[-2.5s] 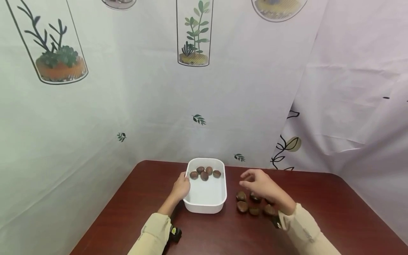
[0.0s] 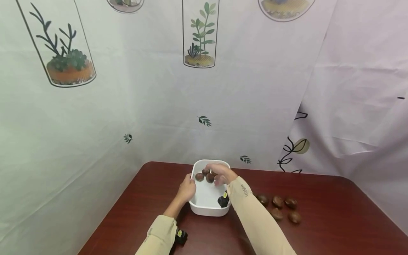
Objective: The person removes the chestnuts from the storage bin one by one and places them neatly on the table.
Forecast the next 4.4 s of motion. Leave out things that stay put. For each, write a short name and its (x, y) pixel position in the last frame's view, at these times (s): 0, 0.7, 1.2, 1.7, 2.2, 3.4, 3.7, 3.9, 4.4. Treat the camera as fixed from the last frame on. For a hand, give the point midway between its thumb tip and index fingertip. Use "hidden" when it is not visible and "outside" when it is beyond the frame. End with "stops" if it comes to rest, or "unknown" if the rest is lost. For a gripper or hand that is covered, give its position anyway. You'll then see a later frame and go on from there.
brown chestnut: (210, 178) (207, 178) (205, 179) (203, 181) (202, 178) (233, 189) (246, 204) (252, 213) (251, 223)
right hand: (203, 174) (203, 175) (203, 178) (202, 181) (201, 178) (232, 188) (243, 204) (247, 213) (250, 223)

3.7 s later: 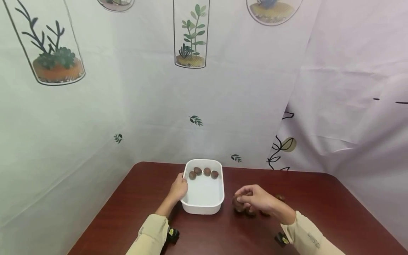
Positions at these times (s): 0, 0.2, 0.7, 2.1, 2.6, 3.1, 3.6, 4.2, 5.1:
brown chestnut: (237, 201) (242, 210) (241, 219) stops
right hand: (233, 201) (238, 209) (240, 220) (229, 196) (204, 173) (195, 168) (190, 173) (188, 179) (183, 180)

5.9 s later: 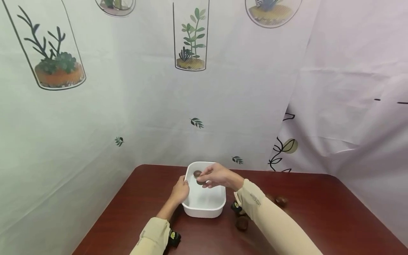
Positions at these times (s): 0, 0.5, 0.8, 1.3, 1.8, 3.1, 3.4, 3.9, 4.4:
brown chestnut: (201, 181) (219, 192) (233, 203) (250, 217) (256, 225) (254, 225) hidden hidden hidden
right hand: (195, 182) (215, 195) (228, 205) (248, 220) (255, 228) (235, 195) (217, 182) (208, 170) (205, 169)

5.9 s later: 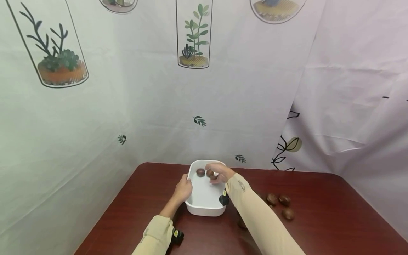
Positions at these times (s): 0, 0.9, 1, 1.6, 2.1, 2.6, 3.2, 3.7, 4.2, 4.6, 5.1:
brown chestnut: (214, 177) (209, 178) (209, 178) (202, 179) (194, 181) (193, 181) (194, 182) (195, 182) (196, 180) (199, 178) (216, 179)
right hand: (203, 173) (203, 174) (203, 175) (196, 175) (190, 178) (187, 180) (186, 182) (187, 182) (190, 181) (194, 179) (212, 179)

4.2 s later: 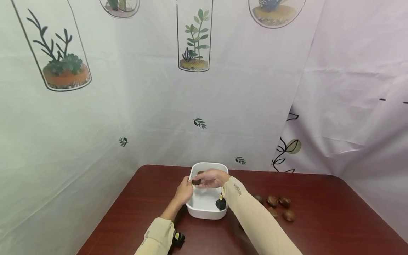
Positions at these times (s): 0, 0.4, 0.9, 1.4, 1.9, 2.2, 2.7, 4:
brown chestnut: (196, 181) (200, 180) (216, 180) (242, 197) (267, 219) (272, 226) (273, 230) hidden
right hand: (191, 182) (195, 180) (212, 181) (235, 196) (262, 218) (270, 225) (273, 232) (227, 189)

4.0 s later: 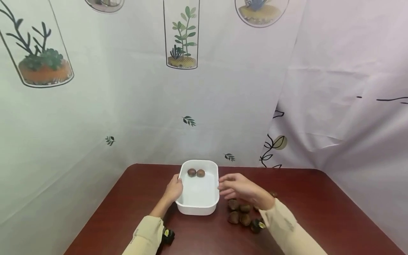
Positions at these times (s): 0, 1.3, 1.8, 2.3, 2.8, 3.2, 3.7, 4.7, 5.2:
brown chestnut: (201, 173) (201, 173) (201, 173) (201, 173) (195, 171) (193, 170) (189, 170) (187, 180) (188, 175)
brown chestnut: (192, 172) (192, 172) (192, 172) (192, 172) (192, 172) (192, 172) (186, 178) (186, 195) (186, 195)
right hand: (217, 186) (201, 166) (196, 165) (197, 169) (193, 171) (190, 171) (185, 169) (182, 179) (183, 174)

